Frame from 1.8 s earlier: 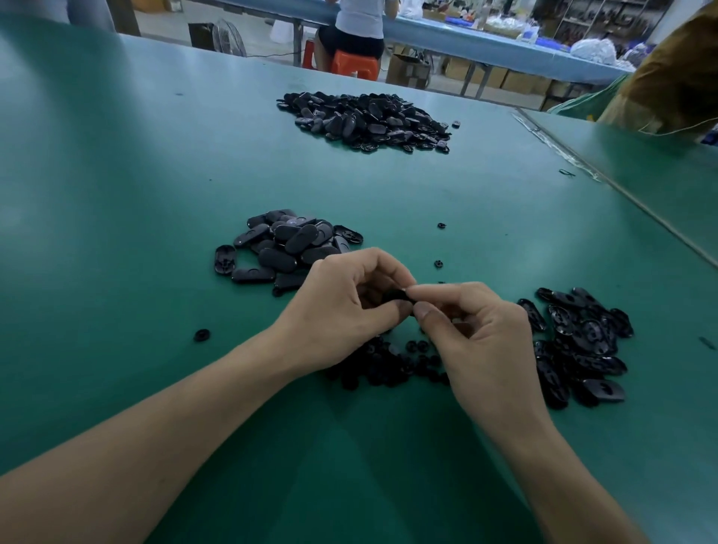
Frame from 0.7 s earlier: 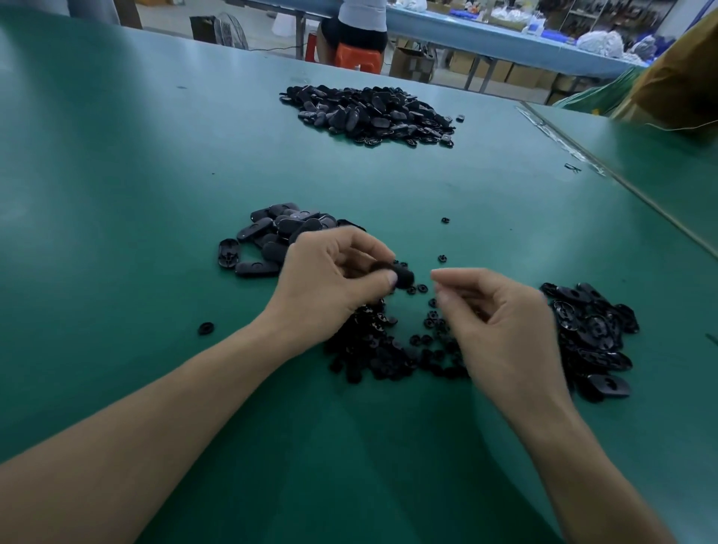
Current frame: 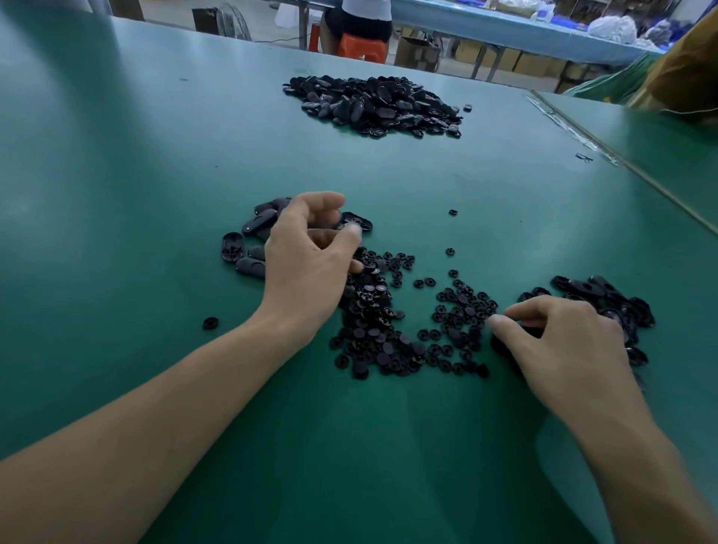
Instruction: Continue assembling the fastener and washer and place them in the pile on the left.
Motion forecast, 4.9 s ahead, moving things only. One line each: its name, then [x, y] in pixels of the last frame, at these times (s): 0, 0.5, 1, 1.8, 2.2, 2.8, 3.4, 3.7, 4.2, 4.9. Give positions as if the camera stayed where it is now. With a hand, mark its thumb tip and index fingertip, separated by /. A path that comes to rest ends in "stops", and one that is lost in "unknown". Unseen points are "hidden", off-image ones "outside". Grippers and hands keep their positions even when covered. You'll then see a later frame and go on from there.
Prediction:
black oval plastic fastener: [329, 227] [302, 229] stops
black oval plastic fastener: hidden [510, 311] [445, 298] [408, 259] [403, 260] [402, 271] [414, 272] [421, 278] stops
left hand: [353, 224]/[345, 204] [428, 267]/[414, 275] [436, 285]/[435, 279] [396, 253]/[402, 247] [402, 260]/[409, 232] [424, 277]/[430, 236] [423, 275]/[420, 253] [418, 278]/[425, 263] [419, 284]/[432, 266] [422, 290]/[427, 277]
right hand: [489, 314]/[494, 317] [457, 295]/[470, 280] [428, 298]/[444, 287] [451, 295]/[454, 301] [447, 292]/[439, 283] [437, 290]/[438, 264] [442, 277]/[446, 256] [433, 284]/[434, 275] [435, 281]/[433, 275] [431, 284]/[436, 286]

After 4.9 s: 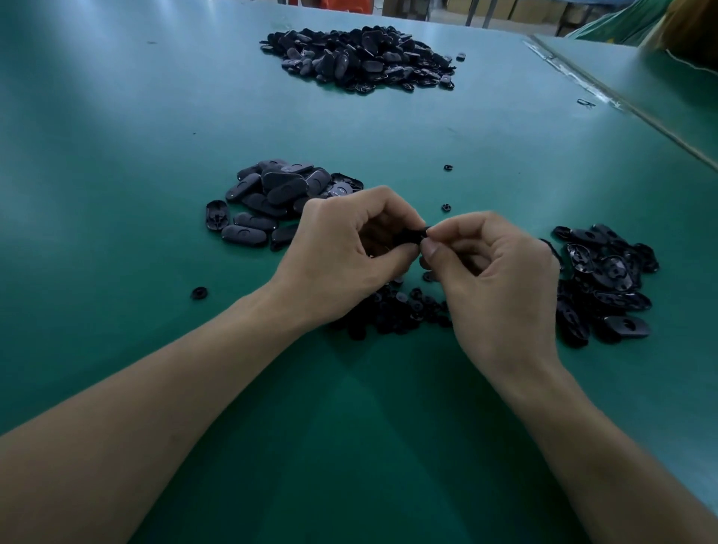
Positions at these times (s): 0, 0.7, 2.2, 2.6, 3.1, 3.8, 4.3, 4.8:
black oval plastic fastener: [411, 237] [413, 234] [303, 163] [296, 172] hidden hidden hidden hidden
black oval plastic fastener: hidden hidden hidden hidden hidden [418, 250] [426, 235] [409, 214]
left hand: [414, 246]/[419, 231] [414, 241]/[413, 219] [316, 175]/[288, 146] [337, 180]/[291, 133] [384, 208]/[390, 196] [419, 232]/[426, 221] [410, 219]/[418, 205] [407, 215]/[415, 181]
right hand: [424, 239]/[428, 239] [428, 234]/[424, 210] [503, 260]/[494, 246] [507, 256]/[505, 237] [515, 258]/[498, 245] [425, 250]/[420, 213] [425, 241]/[425, 235] [417, 256]/[411, 241]

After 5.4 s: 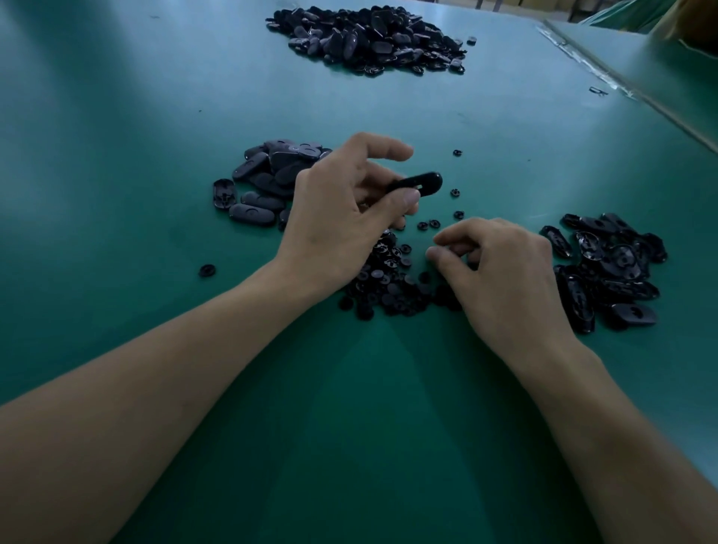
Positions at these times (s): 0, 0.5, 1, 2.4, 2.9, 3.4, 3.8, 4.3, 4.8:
black oval plastic fastener: [416, 185] [418, 197] [418, 201] [420, 215] [408, 207] [421, 215] [420, 220] [418, 219] [335, 160]
left hand: [415, 194]/[411, 156] [402, 193]/[414, 172] [402, 200]/[414, 181] [418, 227]/[431, 203] [418, 218]/[423, 199] [420, 227]/[424, 188] [417, 230]/[424, 207] [419, 231]/[422, 208] [339, 153]/[342, 136]
right hand: [432, 247]/[435, 240] [465, 211]/[464, 230] [454, 219]/[444, 208] [432, 219]/[436, 214] [427, 221]/[424, 197] [430, 223]/[434, 208] [429, 224]/[432, 219] [431, 223]/[433, 216] [510, 259]/[512, 256]

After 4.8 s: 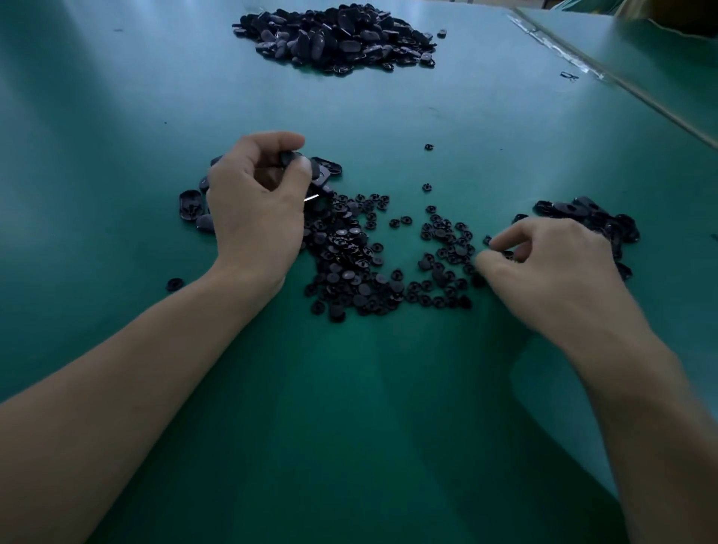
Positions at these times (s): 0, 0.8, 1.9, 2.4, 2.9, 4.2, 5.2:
black oval plastic fastener: hidden [471, 219] [405, 219] [359, 179] [365, 172] [380, 195] [389, 222]
left hand: [302, 156]/[303, 139] [324, 161]/[335, 143] [393, 206]/[392, 199] [364, 176]/[359, 179] [369, 187]/[365, 134] [379, 202]/[384, 172] [383, 223]/[393, 206]
right hand: [481, 250]/[483, 246] [476, 199]/[469, 203] [412, 222]/[420, 219] [380, 244]/[384, 221] [374, 243]/[381, 238] [404, 240]/[393, 221] [415, 211]/[406, 200]

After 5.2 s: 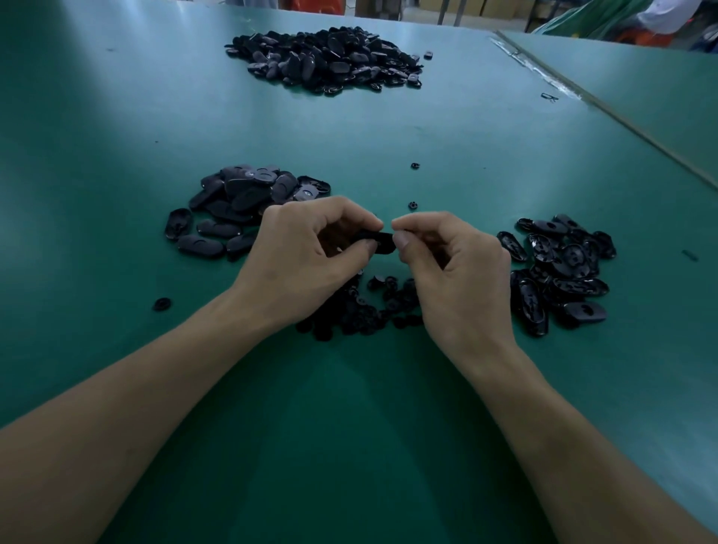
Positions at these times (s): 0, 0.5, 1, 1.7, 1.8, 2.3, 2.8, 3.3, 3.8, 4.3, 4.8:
black oval plastic fastener: [375, 241] [375, 236] [375, 237] [364, 234] [361, 232] [374, 239] [373, 241] [373, 239] [370, 228] [273, 179] hidden
left hand: [369, 241]/[379, 226] [368, 238]/[377, 217] [375, 248]/[384, 219] [375, 245]/[379, 219] [375, 243]/[377, 217] [375, 250]/[379, 218] [377, 253]/[382, 227] [376, 251]/[379, 226] [364, 228]/[371, 205] [280, 176]/[275, 151] [316, 199]/[278, 166]
right hand: [400, 231]/[391, 220] [401, 230]/[392, 214] [387, 243]/[388, 238] [381, 245]/[372, 230] [382, 247]/[372, 231] [386, 247]/[384, 231] [383, 248]/[384, 241] [384, 244]/[387, 236] [391, 240]/[384, 218] [478, 266]/[462, 248] [472, 297]/[464, 263]

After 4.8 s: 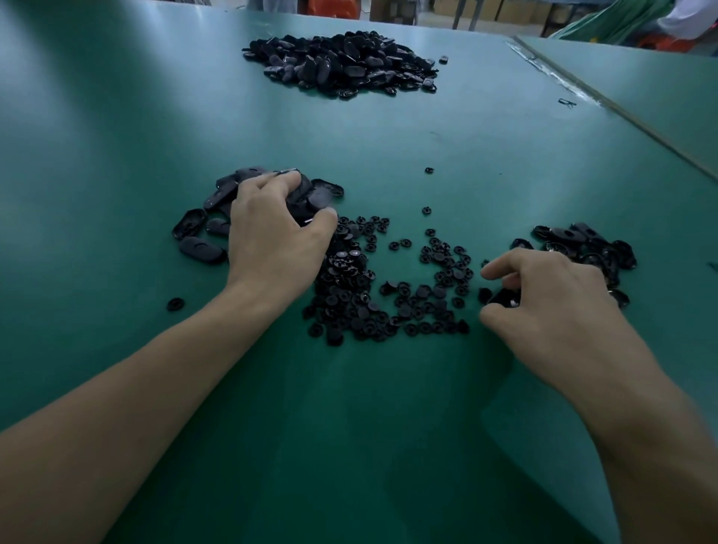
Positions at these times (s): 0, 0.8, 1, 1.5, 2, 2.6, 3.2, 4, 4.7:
black oval plastic fastener: [505, 298] [400, 244] [396, 241] [396, 243] [379, 221] [367, 216] [367, 215] [369, 221] [388, 240]
small round black washer: hidden hidden hidden hidden hidden hidden [375, 282] [407, 243] [427, 236]
left hand: [329, 202]/[293, 169] [409, 247]/[413, 227] [402, 245]/[407, 229] [389, 234]/[399, 226] [376, 221]/[383, 196] [362, 219]/[364, 198] [357, 215]/[363, 199] [358, 215]/[368, 203] [377, 238]/[387, 221]
right hand: [486, 306]/[478, 270] [415, 247]/[413, 233] [411, 250]/[413, 233] [409, 246]/[410, 235] [396, 257]/[407, 230] [365, 272]/[377, 276] [377, 277]/[376, 271] [409, 238]/[408, 255] [424, 240]/[414, 215]

